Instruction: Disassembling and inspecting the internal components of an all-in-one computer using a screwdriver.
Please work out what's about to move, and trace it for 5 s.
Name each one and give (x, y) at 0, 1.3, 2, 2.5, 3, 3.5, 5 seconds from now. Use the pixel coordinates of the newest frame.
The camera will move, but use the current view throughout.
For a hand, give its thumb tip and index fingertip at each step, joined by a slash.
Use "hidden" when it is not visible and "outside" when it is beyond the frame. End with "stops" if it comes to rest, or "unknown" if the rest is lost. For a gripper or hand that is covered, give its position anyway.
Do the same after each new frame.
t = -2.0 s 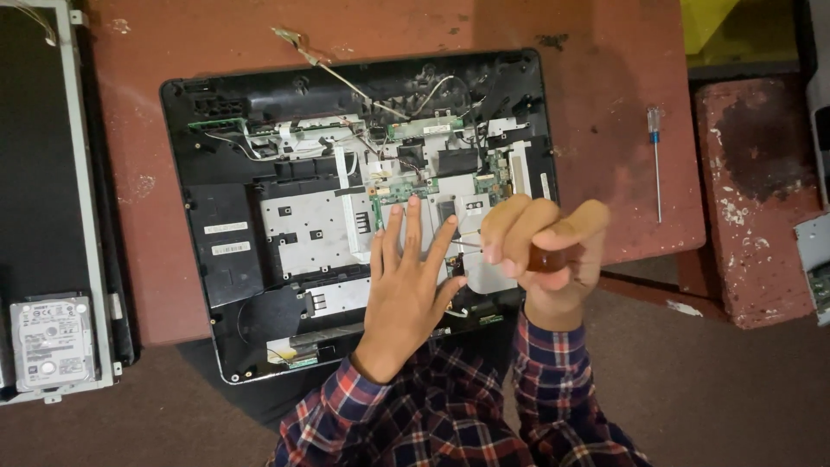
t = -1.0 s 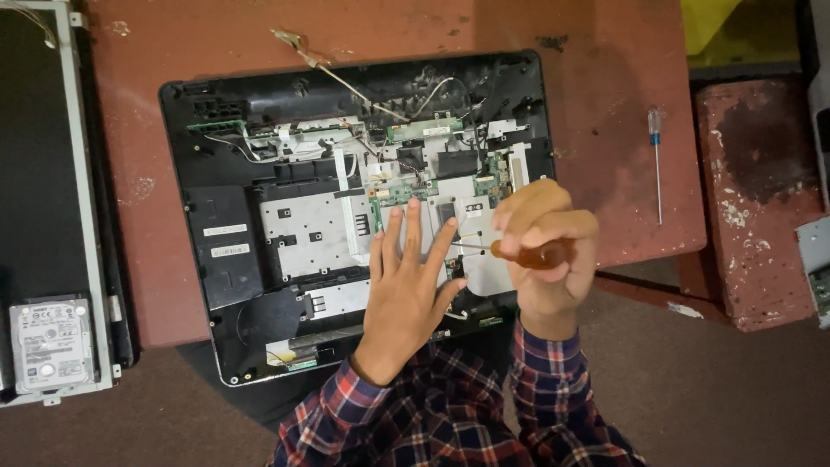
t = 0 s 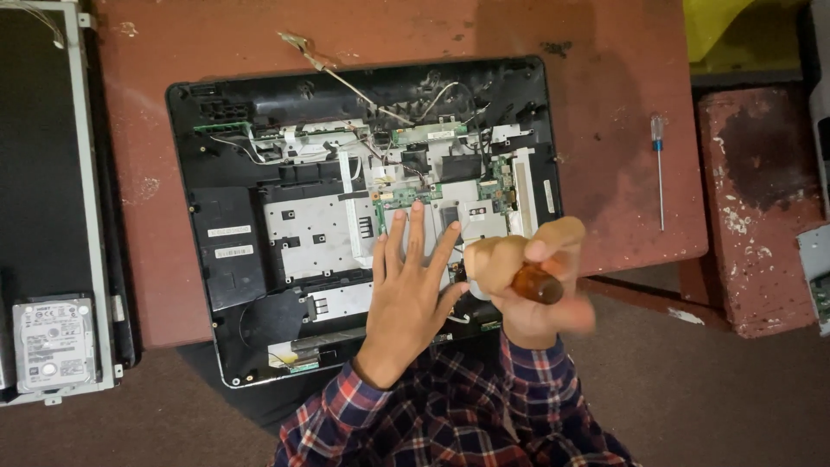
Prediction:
left hand: (466, 285)/(457, 224) (466, 284)/(458, 223) (469, 283)/(458, 223) (467, 283)/(458, 221) (471, 288)/(440, 216) (468, 290)/(433, 215) (462, 284)/(433, 218)
right hand: (582, 311)/(539, 259) (600, 295)/(534, 289) (585, 286)/(525, 264) (553, 303)/(518, 261) (576, 313)/(546, 247) (552, 273)/(517, 286) (528, 286)/(503, 263)

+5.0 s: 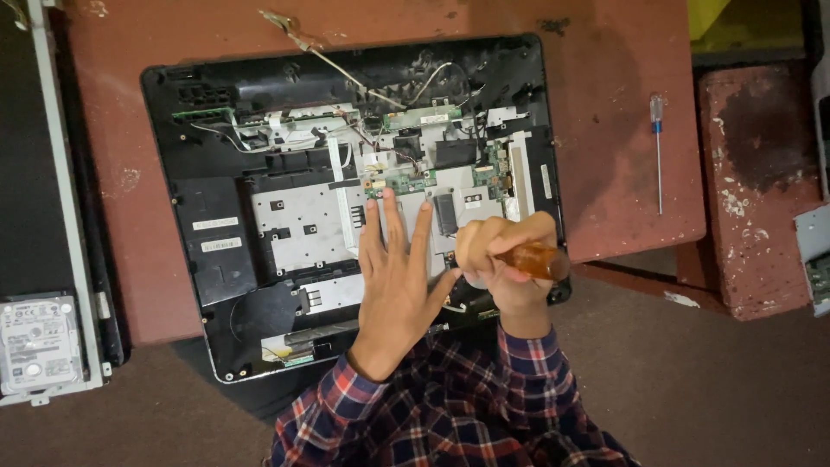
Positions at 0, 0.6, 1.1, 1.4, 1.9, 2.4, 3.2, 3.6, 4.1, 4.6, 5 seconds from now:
orange-handled screwdriver: (502, 253) (523, 238) (510, 240) (507, 229) (516, 234) (515, 236) (612, 192) (580, 186) stops
left hand: (458, 271)/(428, 204) (462, 271)/(429, 205) (462, 271)/(430, 205) (462, 271)/(429, 205) (462, 271)/(432, 205) (464, 270)/(432, 204) (469, 270)/(436, 205) (472, 273)/(434, 205) (432, 283)/(408, 239) (413, 286)/(388, 248) (417, 283)/(391, 243)
right hand: (527, 273)/(500, 250) (545, 259)/(525, 225) (529, 248)/(496, 239) (543, 259)/(495, 237) (538, 248)/(496, 248) (534, 246)/(497, 251) (620, 216)/(654, 217) (580, 218)/(598, 209) (455, 245)/(451, 198) (448, 237)/(437, 200) (448, 235)/(439, 196)

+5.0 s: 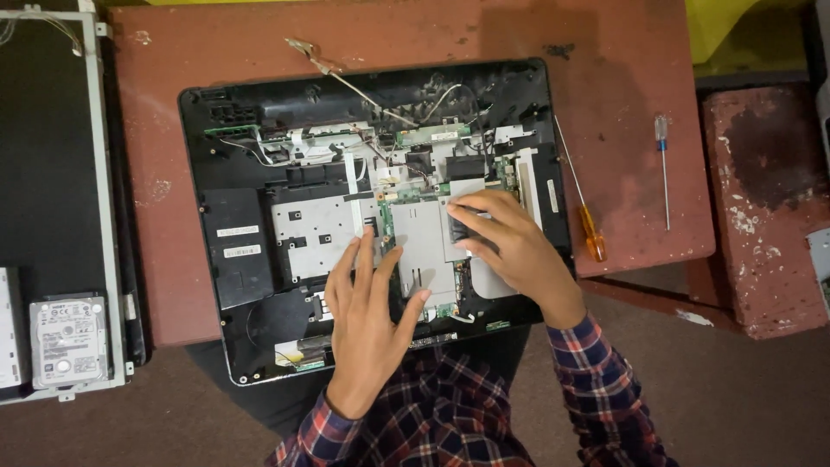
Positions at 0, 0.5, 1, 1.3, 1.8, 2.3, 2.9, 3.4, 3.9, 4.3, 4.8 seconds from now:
silver metal heatsink plate: (453, 243) (441, 241) (286, 182) (112, 160) (52, 151) (47, 145) (28, 148) (37, 141) stops
left hand: (426, 291)/(402, 253) (411, 297)/(345, 240) (313, 318)/(224, 300) (324, 312)/(324, 302) (299, 315)/(335, 293) (333, 312)/(358, 290) (334, 311)/(337, 295) (366, 300)/(366, 287) (418, 294)/(395, 259) (444, 303)/(428, 249) (441, 297)/(422, 247)
right hand: (456, 245)/(448, 209) (440, 248)/(430, 205) (231, 176)/(205, 133) (52, 156)/outside outside outside outside (385, 165)/(386, 115) (543, 260)/(552, 239) (547, 255)/(556, 241) (485, 268)/(490, 240)

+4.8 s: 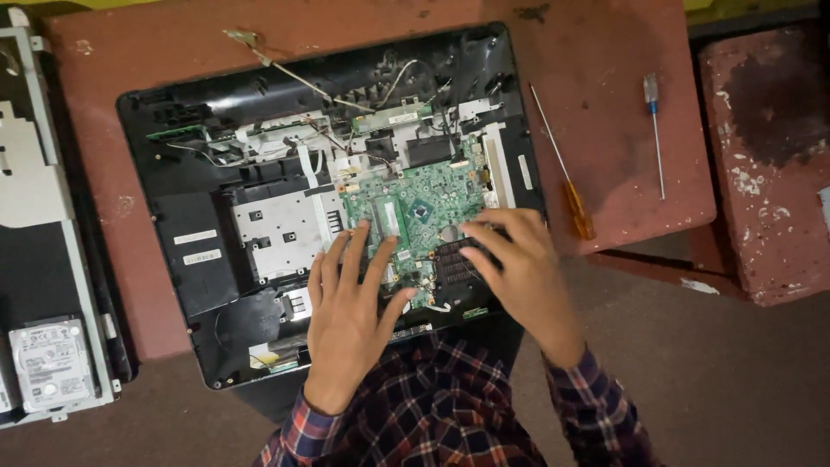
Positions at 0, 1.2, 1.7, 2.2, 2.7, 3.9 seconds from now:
coin cell battery: (449, 233) (452, 237) (442, 240) (183, 275) (24, 204) hidden
left hand: (414, 289)/(391, 239) (411, 291)/(390, 242) (403, 299)/(377, 248) (383, 322)/(358, 271) (380, 301)/(383, 277) (391, 316)/(361, 258)
right hand: (462, 255)/(465, 226) (449, 246)/(446, 230) (441, 249)/(440, 233) (168, 288)/(157, 282) (21, 217)/outside (230, 214)/(206, 182)

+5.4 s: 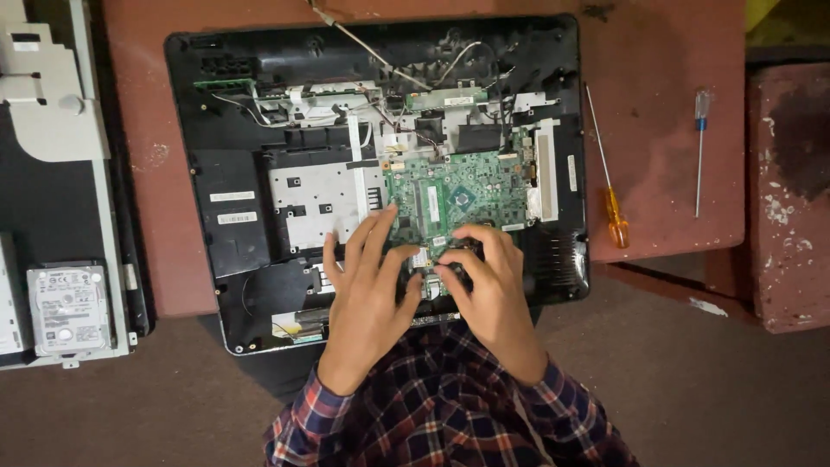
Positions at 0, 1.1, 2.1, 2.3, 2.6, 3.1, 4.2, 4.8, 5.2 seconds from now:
orange-handled screwdriver: (608, 182) (608, 182) (608, 182) (608, 182) (608, 182) (608, 182) (608, 182) (683, 228) (584, 245)
left hand: (418, 277)/(418, 256) (407, 266)/(406, 247) (410, 256)/(409, 254) (411, 253)/(408, 254) (412, 254)/(411, 257) (403, 252)/(407, 253) (429, 267)/(418, 243) (426, 262)/(410, 232) (431, 269)/(423, 233)
right hand: (440, 268)/(448, 269) (429, 288)/(430, 277) (442, 269)/(433, 256) (441, 270)/(432, 253) (441, 270)/(432, 255) (442, 269)/(433, 254) (616, 226)/(641, 204) (721, 240)/(772, 237) (643, 246)/(685, 223)

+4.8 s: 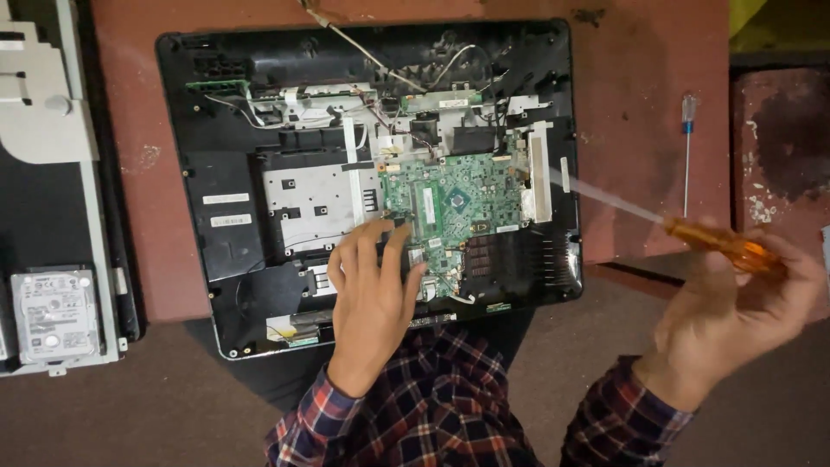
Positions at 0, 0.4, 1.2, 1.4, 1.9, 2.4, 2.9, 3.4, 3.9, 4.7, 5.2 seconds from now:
orange-handled screwdriver: (674, 224) (578, 244) (513, 231) (510, 232) (455, 269) (452, 274) (445, 290) (454, 306) (462, 307) (470, 297) (467, 282)
left hand: (422, 260)/(406, 231) (427, 268)/(419, 231) (417, 265)/(422, 240) (418, 263)/(420, 241) (419, 267)/(410, 227) (418, 266)/(411, 227) (417, 267)/(412, 230) (416, 269)/(411, 236) (407, 263)/(407, 257) (412, 258)/(402, 271) (413, 261)/(406, 251)
right hand: (712, 236)/(761, 233) (637, 242)/(679, 219) (536, 233)/(583, 170) (529, 232)/(573, 169) (481, 337)/(473, 281) (474, 330)/(490, 300) (501, 296)/(464, 318) (489, 332)/(474, 305) (531, 340)/(470, 302) (480, 309)/(474, 280) (506, 267)/(458, 258)

